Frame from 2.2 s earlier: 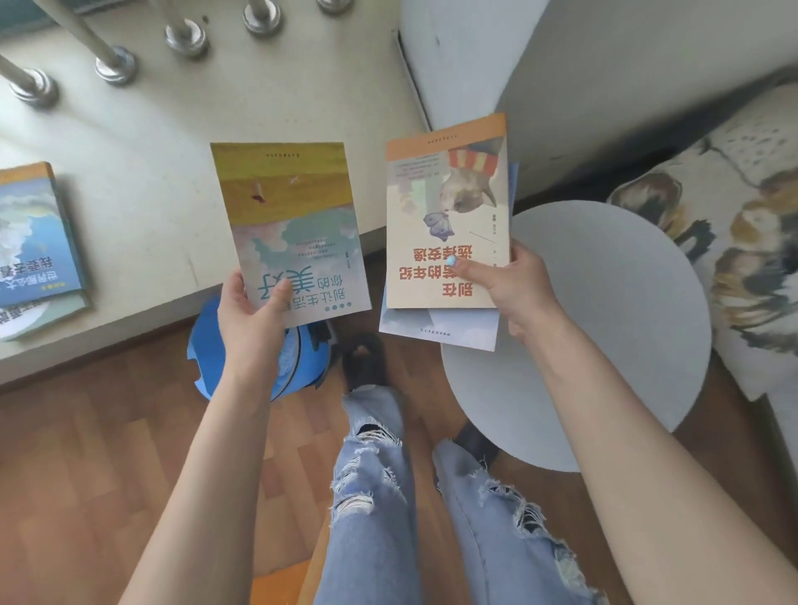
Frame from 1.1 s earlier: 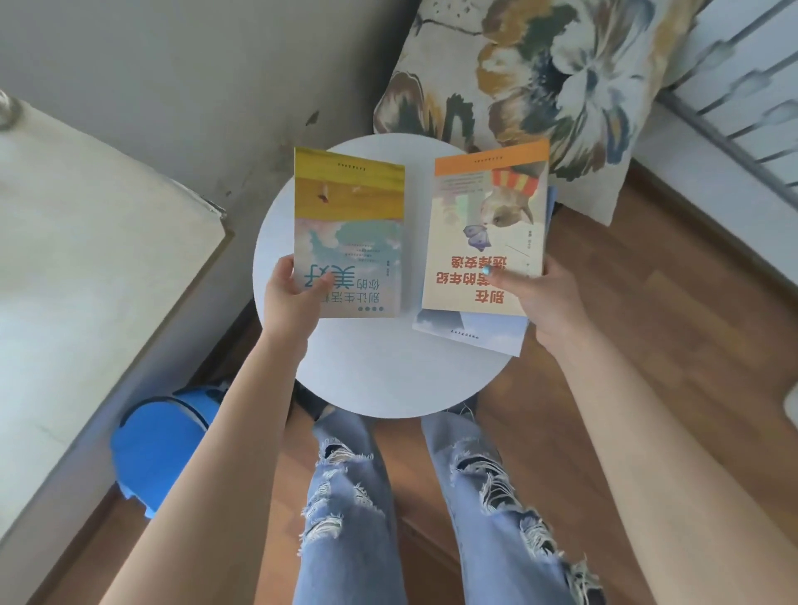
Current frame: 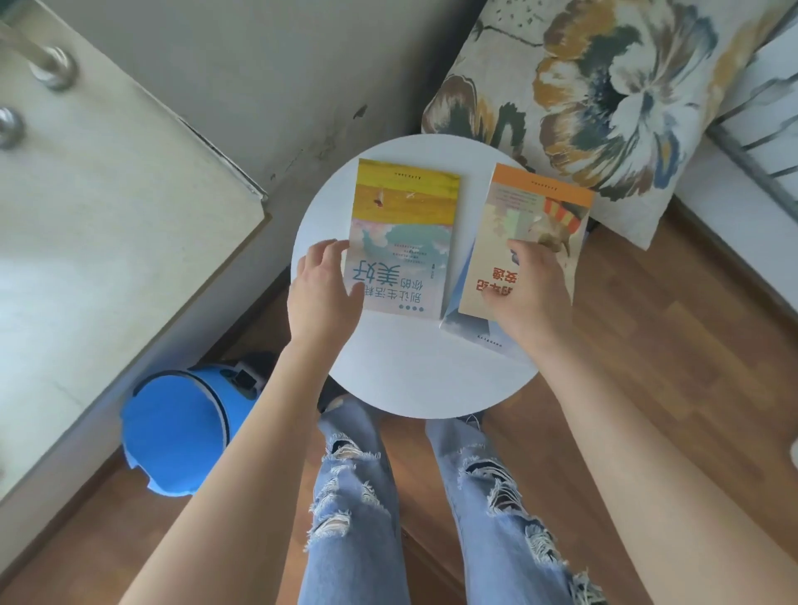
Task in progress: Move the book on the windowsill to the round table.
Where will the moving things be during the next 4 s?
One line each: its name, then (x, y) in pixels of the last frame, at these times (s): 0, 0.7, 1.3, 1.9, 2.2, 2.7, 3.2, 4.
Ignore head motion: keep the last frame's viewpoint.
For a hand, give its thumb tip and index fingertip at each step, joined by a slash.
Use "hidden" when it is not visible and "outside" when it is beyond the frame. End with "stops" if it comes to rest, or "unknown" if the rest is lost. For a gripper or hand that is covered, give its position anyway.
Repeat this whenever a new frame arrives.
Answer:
cream-orange book stacked with a pale blue book: (526, 247) (563, 215) stops
left hand: (359, 280)/(342, 240) (201, 341)/(177, 311) (51, 402)/(21, 386) outside outside outside outside outside
right hand: (493, 286)/(510, 243) (269, 303)/(252, 264) (88, 354)/(70, 316) outside outside outside outside (14, 281)/(12, 259)

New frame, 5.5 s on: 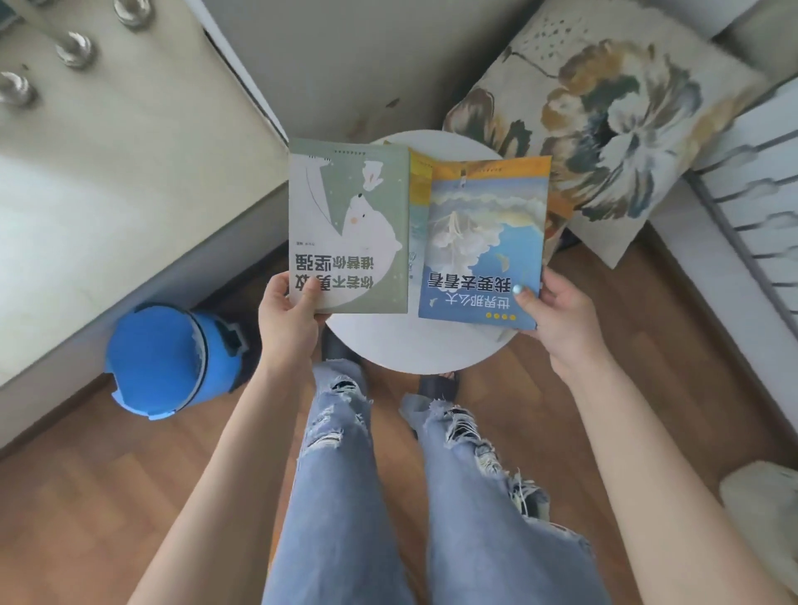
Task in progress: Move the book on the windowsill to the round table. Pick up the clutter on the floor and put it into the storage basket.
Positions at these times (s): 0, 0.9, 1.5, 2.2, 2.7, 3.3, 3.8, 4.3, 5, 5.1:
green polar bear book: (349, 227) (407, 214) (408, 211) (391, 231) stops
blue book with clouds and orange band: (485, 242) (510, 252) (507, 251) (499, 263) stops
round white table: (421, 256) (421, 256) (421, 256) (421, 256) (421, 256) (427, 252) (427, 252) (401, 266) (399, 280) (398, 287)
left hand: (310, 278)/(310, 274) (368, 241)/(363, 239) (371, 247)/(367, 238) (365, 243)/(345, 212) (325, 234)/(313, 205) (312, 222)/(312, 222) (324, 210)/(325, 212) (307, 214)/(305, 216) (307, 227)/(306, 232) (309, 228)/(309, 232)
right hand: (513, 291)/(514, 264) (517, 300)/(524, 283) (521, 303)/(527, 290) (520, 297)/(538, 269) (512, 325)/(546, 311) (491, 323)/(536, 331) (486, 317)/(490, 321) (456, 335)/(466, 338) (455, 350)/(461, 352) (452, 359)/(459, 360)

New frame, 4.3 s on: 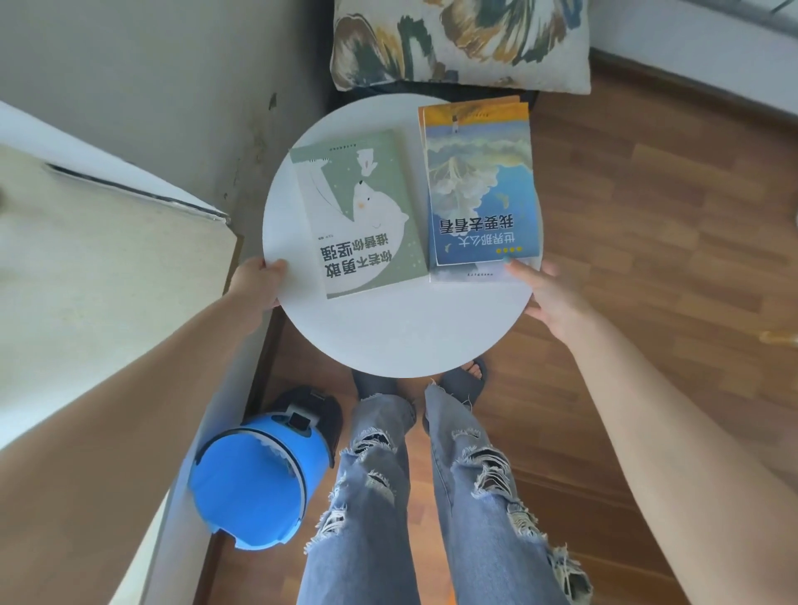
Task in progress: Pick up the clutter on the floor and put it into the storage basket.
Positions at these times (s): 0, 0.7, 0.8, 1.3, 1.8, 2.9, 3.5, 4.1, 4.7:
round white table: (403, 236) (413, 249) (418, 255) (419, 260) (431, 274) (431, 274) (431, 274) (431, 274) hidden
left hand: (279, 258)/(278, 263) (288, 270)/(291, 276) (291, 269)/(293, 274) (305, 273)/(290, 279) (328, 302)/(303, 274) outside unknown
right hand: (502, 260)/(509, 258) (511, 274)/(515, 273) (515, 285)/(518, 283) (515, 292)/(522, 295) (502, 319)/(530, 303) outside unknown

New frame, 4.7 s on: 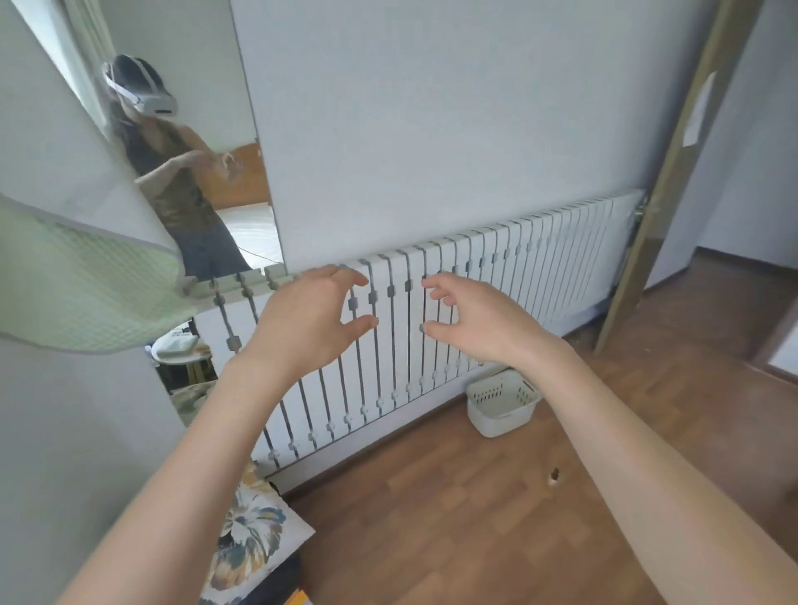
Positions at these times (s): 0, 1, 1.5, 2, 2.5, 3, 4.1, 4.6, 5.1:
left hand: (378, 313)/(367, 275) (610, 263)/(597, 239) (603, 247)/(597, 230) (594, 238)/(593, 224) (615, 229)/(613, 216) (629, 216)/(625, 205) (575, 289)/(574, 283) (562, 351)/(561, 344) (553, 415)/(553, 410)
right hand: (422, 321)/(422, 278) (650, 265)/(645, 238) (634, 251)/(637, 231) (624, 247)/(631, 228) (635, 236)/(640, 222) (652, 221)/(654, 208) (596, 297)/(600, 289) unknown

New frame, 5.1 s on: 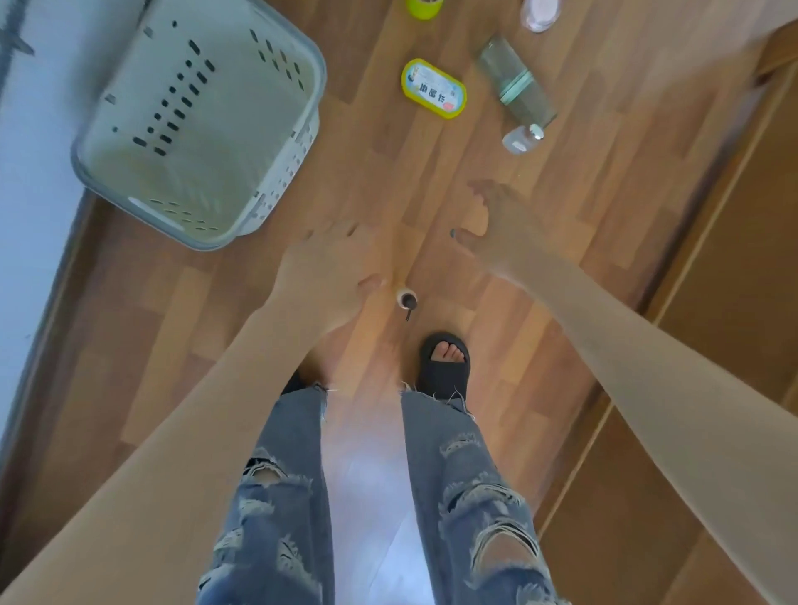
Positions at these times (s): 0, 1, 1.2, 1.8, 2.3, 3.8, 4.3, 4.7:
bottle with black pump: (407, 298) (408, 309) (411, 304) (481, 242) (519, 116) (456, 136) (423, 83) (278, 65)
small clear bottle with silver cap: (522, 138) (522, 138) (522, 138) (522, 138) (522, 138) (512, 136) (490, 32) outside
left hand: (381, 271)/(374, 228) (417, 317)/(420, 303) (419, 305)/(421, 296) (501, 233)/(500, 217) (547, 93)/(536, 105) (465, 117)/(459, 110) (435, 38)/(422, 45) (275, 8)/(268, 7)
right hand: (456, 228)/(471, 183) (493, 213)/(505, 181) (494, 212)/(506, 181) (572, 183)/(587, 142) (641, 78)/(647, 43) (521, 135)/(520, 134) (487, 32)/(491, 25) outside

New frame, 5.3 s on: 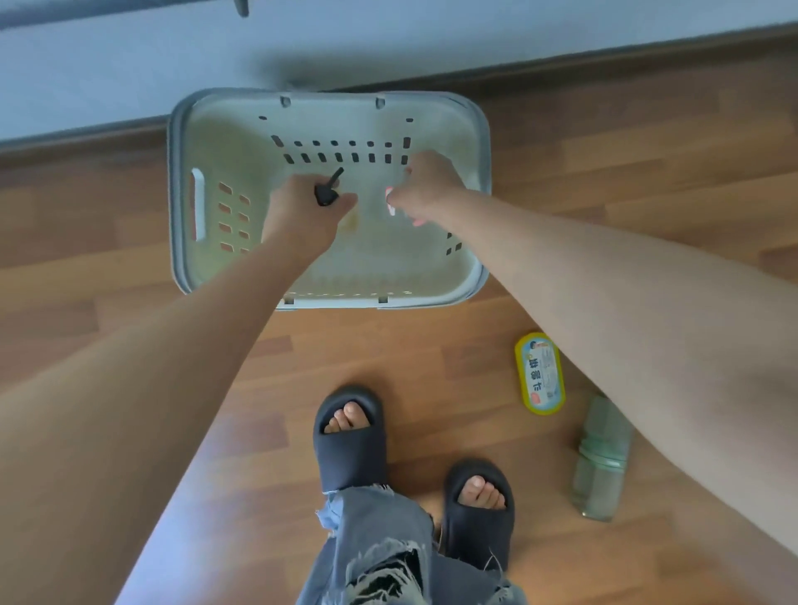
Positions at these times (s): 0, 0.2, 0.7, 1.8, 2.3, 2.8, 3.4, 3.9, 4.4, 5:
bottle with black pump: (335, 205) (332, 198) (333, 192) (316, 196) stops
yellow oval box with label: (540, 373) (540, 373) (540, 373) (540, 373) (540, 373) (540, 373) (543, 375) (537, 377) (548, 378) (566, 379)
translucent green case: (603, 455) (603, 455) (603, 455) (603, 455) (603, 455) (603, 455) (606, 453) (594, 436) (610, 452) (660, 455)
left hand: (349, 192)/(336, 197) (344, 189)/(331, 196) (346, 175)/(326, 187) (573, 278)/(567, 224) (643, 389)/(642, 343) (568, 401)/(595, 366) (525, 401)/(579, 364) (519, 383)/(561, 364) (536, 404)/(554, 357) (562, 427)/(560, 352)
right hand: (399, 200)/(410, 191) (398, 196)/(397, 189) (398, 205)/(396, 206) (622, 285)/(622, 228) (722, 418)/(730, 373) (661, 450)/(683, 421) (591, 447)/(633, 436) (580, 442)/(621, 426) (593, 447)/(638, 437) (636, 443)/(694, 420)

